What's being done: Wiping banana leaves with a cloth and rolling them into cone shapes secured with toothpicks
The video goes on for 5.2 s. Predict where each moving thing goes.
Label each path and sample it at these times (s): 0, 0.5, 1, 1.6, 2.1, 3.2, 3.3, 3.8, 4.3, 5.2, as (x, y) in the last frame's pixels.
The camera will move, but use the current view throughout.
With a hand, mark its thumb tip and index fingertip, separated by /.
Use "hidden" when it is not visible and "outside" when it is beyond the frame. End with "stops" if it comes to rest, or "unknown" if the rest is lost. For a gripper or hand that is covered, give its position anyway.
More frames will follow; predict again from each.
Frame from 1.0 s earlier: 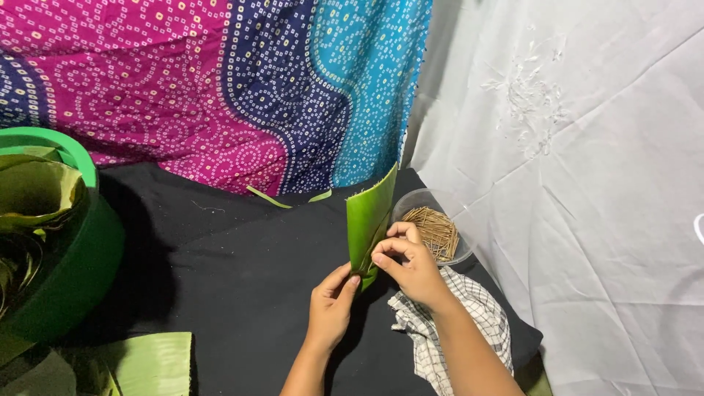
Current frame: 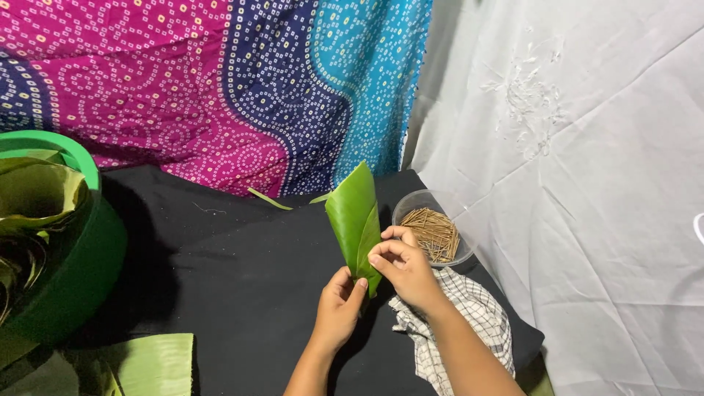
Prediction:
banana leaf cone: (355, 225) (349, 228) (346, 229) (380, 241) (378, 279) (356, 253) (357, 260) (334, 258) (321, 264) (336, 285)
left hand: (363, 284)/(369, 276) (359, 279)/(366, 275) (360, 282)/(363, 272) (365, 291)/(348, 254) (354, 288)/(344, 258) (333, 281)/(333, 243) (328, 285)/(340, 249) (298, 262)/(308, 275) (280, 258)/(292, 281) (260, 262)/(288, 240)
right hand: (373, 262)/(372, 260) (370, 263)/(369, 262) (368, 264)/(367, 263) (365, 287)/(380, 236) (367, 299)/(370, 259) (379, 256)/(395, 207) (379, 259)/(403, 206) (390, 270)/(370, 232) (378, 262)/(368, 253) (355, 287)/(339, 267)

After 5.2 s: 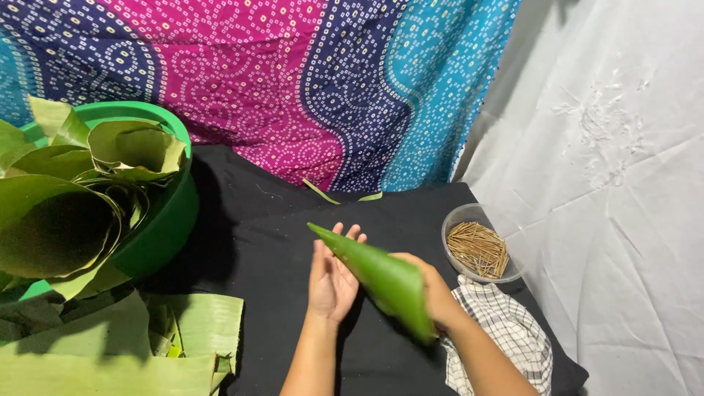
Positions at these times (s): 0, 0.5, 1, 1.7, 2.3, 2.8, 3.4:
banana leaf cone: (381, 278) (386, 248) (368, 277) (349, 313) outside (162, 319) (131, 193)
left hand: (315, 243)/(340, 227) (321, 240)/(328, 234) (305, 245)/(318, 257) (332, 288)/(289, 274) outside/(235, 343) (88, 346)/(95, 266) (114, 230)/(119, 225)
right hand: (399, 283)/(385, 261) (435, 254)/(414, 251) (413, 270)/(413, 266) (374, 323)/(353, 296) outside/(279, 324) (190, 308)/(160, 232) (166, 200)/(180, 196)

